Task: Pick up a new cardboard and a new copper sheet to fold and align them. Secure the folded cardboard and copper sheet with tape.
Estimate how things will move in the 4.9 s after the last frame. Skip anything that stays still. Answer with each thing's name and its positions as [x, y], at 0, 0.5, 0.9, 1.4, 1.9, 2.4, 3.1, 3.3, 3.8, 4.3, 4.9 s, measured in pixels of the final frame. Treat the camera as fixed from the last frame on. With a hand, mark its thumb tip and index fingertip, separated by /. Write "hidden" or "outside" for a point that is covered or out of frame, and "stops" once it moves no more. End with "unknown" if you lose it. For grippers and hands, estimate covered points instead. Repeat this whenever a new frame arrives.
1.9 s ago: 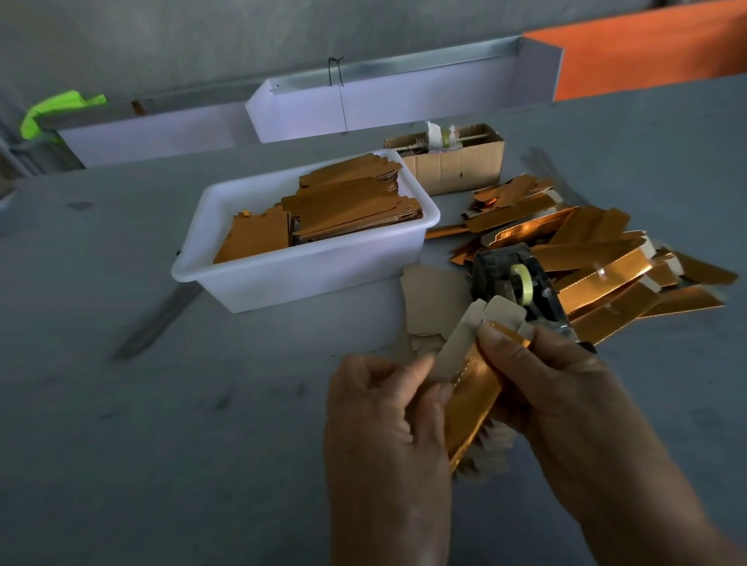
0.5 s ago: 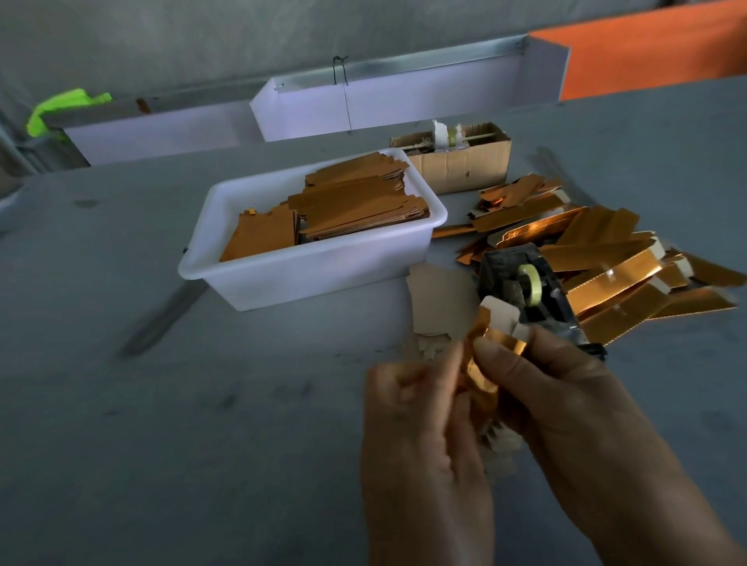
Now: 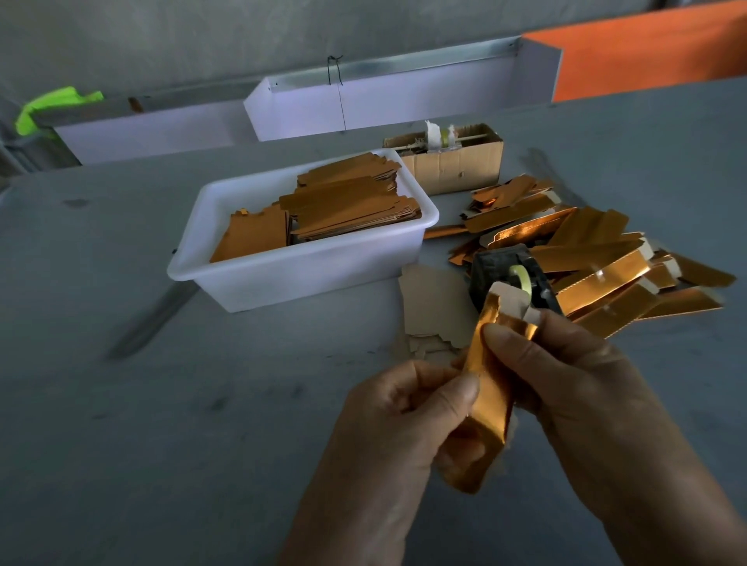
copper foil carton blank: [491, 383] [479, 396] [523, 389] [556, 373] [551, 368] [566, 367] [548, 397] [546, 398] [547, 398] [542, 377] [560, 390]
left hand: [500, 381]/[491, 385] [472, 383]/[474, 407] [502, 371]/[509, 390] [535, 358]/[546, 368] [529, 346]/[532, 360] [543, 338]/[547, 354] [541, 367]/[537, 378] [546, 373]/[540, 380] [552, 376]/[551, 394] [523, 374]/[540, 395] [522, 366]/[542, 389]
right hand: [503, 343]/[473, 343] [607, 307]/[601, 313] [551, 334]/[548, 343] [585, 327]/[551, 339] [551, 364]/[558, 374] [550, 376]/[556, 381] [580, 404]/[537, 383] [578, 406]/[533, 303] [527, 386]/[547, 312] [516, 392]/[532, 311] [563, 380]/[527, 327]

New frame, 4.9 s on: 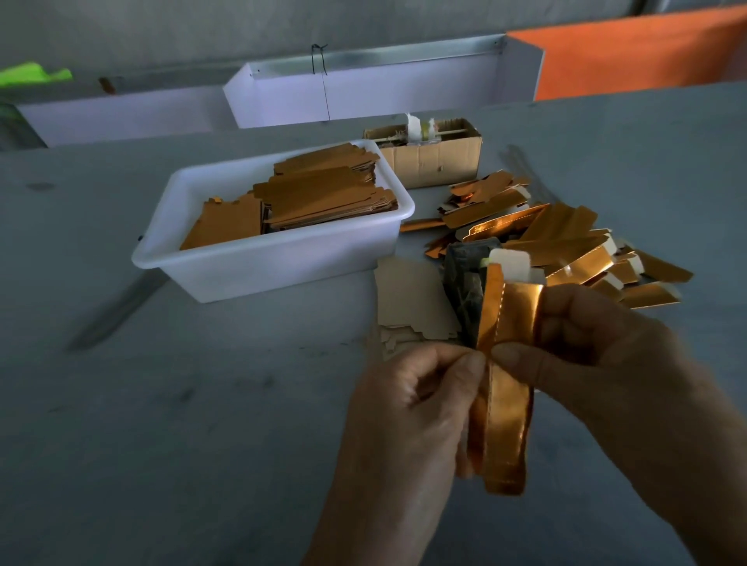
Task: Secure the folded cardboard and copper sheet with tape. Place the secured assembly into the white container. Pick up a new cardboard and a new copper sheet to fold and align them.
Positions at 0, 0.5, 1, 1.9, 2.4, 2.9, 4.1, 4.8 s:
copper foil carton blank: [509, 373] [582, 307] [590, 310] [618, 324] stops
copper foil carton blank: [413, 296] [416, 296] [417, 299] [411, 283] [431, 286] [436, 286] [413, 314] [396, 355]
left hand: [483, 354]/[502, 376] [401, 288]/[379, 331] [408, 294]/[380, 343] [367, 310]/[370, 317] [383, 323]/[382, 334] [393, 304]/[395, 305] [384, 308]/[376, 273] [412, 331]/[395, 308]
right hand: [516, 366]/[487, 315] [565, 244]/[583, 245] [547, 264]/[563, 243] [509, 291]/[509, 258] [449, 309]/[443, 308] [470, 306]/[445, 305] [444, 276]/[443, 281] [428, 347]/[423, 337]

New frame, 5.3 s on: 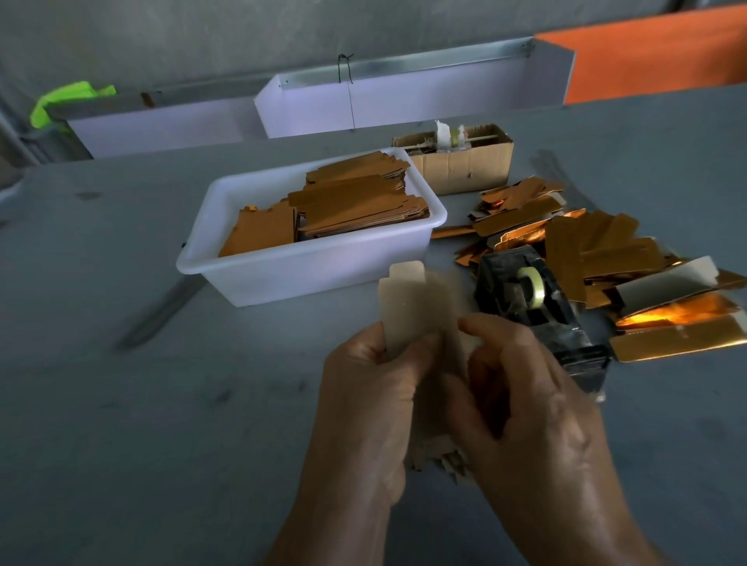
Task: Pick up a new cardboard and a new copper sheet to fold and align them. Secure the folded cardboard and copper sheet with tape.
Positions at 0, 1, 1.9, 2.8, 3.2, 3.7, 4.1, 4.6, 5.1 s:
copper foil carton blank: [425, 350] [435, 367] [477, 392] [477, 385] [480, 394] [530, 373] [550, 369] [572, 368] [575, 366]
left hand: [446, 336]/[458, 334] [441, 353]/[471, 354] [469, 369]/[460, 352] [463, 388]/[462, 373] [471, 364]/[484, 385] [508, 349]/[519, 365] [532, 349]/[548, 367] [557, 342]/[566, 360] [562, 339]/[569, 354]
right hand: [438, 378]/[451, 326] [419, 412]/[450, 292] [488, 353]/[462, 346] [467, 345]/[457, 352] [598, 294]/[590, 312] [560, 340]/[562, 349] [591, 336]/[567, 350] [571, 366]/[571, 377] [632, 350]/[628, 353]

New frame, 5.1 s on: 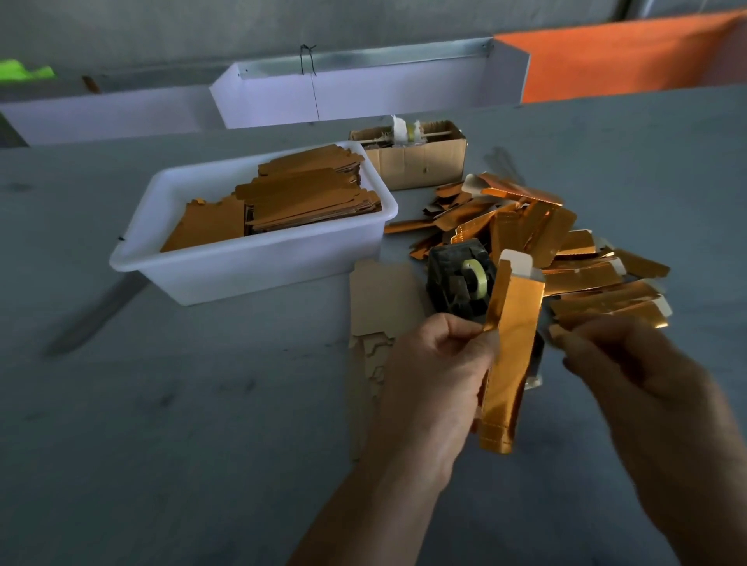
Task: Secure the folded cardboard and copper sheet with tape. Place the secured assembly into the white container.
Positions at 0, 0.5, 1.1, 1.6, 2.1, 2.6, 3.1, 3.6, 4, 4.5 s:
copper foil carton blank: [508, 352] [492, 360] [487, 368] [494, 338] [466, 330] [589, 227] [572, 301] [570, 295] [568, 287] [568, 287]
copper foil carton blank: [385, 299] [385, 299] [385, 299] [385, 299] [385, 299] [385, 299] [389, 299] [354, 285] [376, 308] [381, 316]
left hand: [497, 328]/[503, 342] [489, 349]/[496, 342] [492, 345]/[500, 354] [470, 346]/[490, 355] [452, 340]/[421, 297] [359, 324]/[336, 347] [384, 296]/[358, 320] [324, 297]/[329, 315] [359, 337]/[352, 328] [373, 311]/[375, 337]
right hand: [557, 335]/[555, 339] [524, 374]/[477, 353] [471, 362]/[475, 270] [471, 349]/[506, 257] [472, 374]/[452, 327] [590, 217]/[590, 219] [571, 264]/[603, 237] [519, 287]/[517, 253] [413, 333]/[399, 309] [417, 350]/[396, 344]

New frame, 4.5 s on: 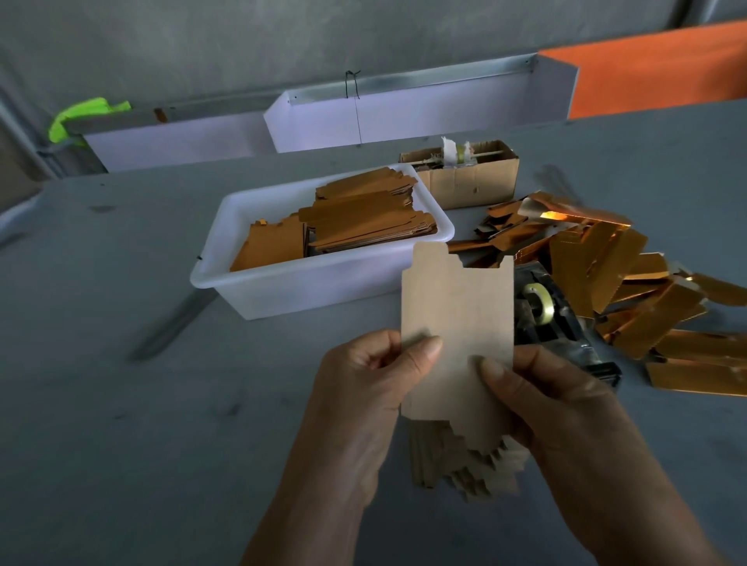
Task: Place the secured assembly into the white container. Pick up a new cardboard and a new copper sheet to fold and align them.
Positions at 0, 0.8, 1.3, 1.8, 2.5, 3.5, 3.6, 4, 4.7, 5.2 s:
copper foil carton blank: [458, 343] [464, 359] [434, 396] [437, 375] [429, 350] [478, 409] [478, 410] [478, 396] [496, 423] [543, 415]
left hand: [444, 336]/[443, 362] [432, 345]/[450, 355] [446, 340]/[428, 309] [436, 351]/[425, 334] [450, 348]/[466, 353] [475, 379]/[488, 381] [473, 381]/[465, 375] [465, 386]/[479, 355] [464, 412]/[457, 398] [497, 381]/[510, 401]
right hand: [491, 378]/[465, 370] [505, 385]/[476, 377] [448, 346]/[443, 345] [460, 361]/[465, 363] [422, 393]/[431, 363] [480, 374]/[456, 351] [481, 371]/[458, 352] [482, 366]/[453, 369] [484, 377]/[461, 376] [635, 303]/[633, 318]

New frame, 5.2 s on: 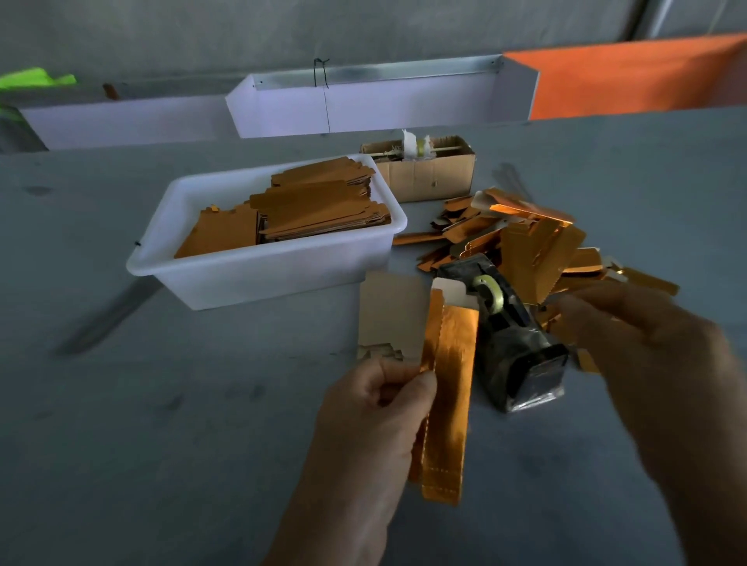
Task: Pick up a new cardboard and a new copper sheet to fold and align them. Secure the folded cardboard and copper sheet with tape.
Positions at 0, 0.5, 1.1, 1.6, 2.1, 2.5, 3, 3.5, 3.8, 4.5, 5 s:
copper foil carton blank: [446, 391] [506, 375] [528, 373] [547, 369] [550, 371] [548, 369] [542, 362] [506, 368] [504, 360] [499, 345] [504, 351]
left hand: [433, 366]/[443, 384] [483, 345]/[492, 366] [507, 347]/[518, 361] [532, 342]/[535, 351] [534, 344]/[533, 351] [538, 341]/[535, 349] [526, 337]/[526, 344] [495, 346]/[510, 357] [500, 348]/[516, 355] [484, 345]/[506, 366] [493, 354]/[493, 349]
right hand: [558, 290]/[555, 305] [522, 337]/[517, 345] [544, 352]/[527, 365] [540, 365]/[534, 373] [541, 367]/[535, 373] [533, 370]/[534, 379] [575, 368]/[563, 358] [536, 388]/[500, 365] [535, 384]/[527, 253] [480, 365]/[494, 285] [508, 379]/[487, 339]

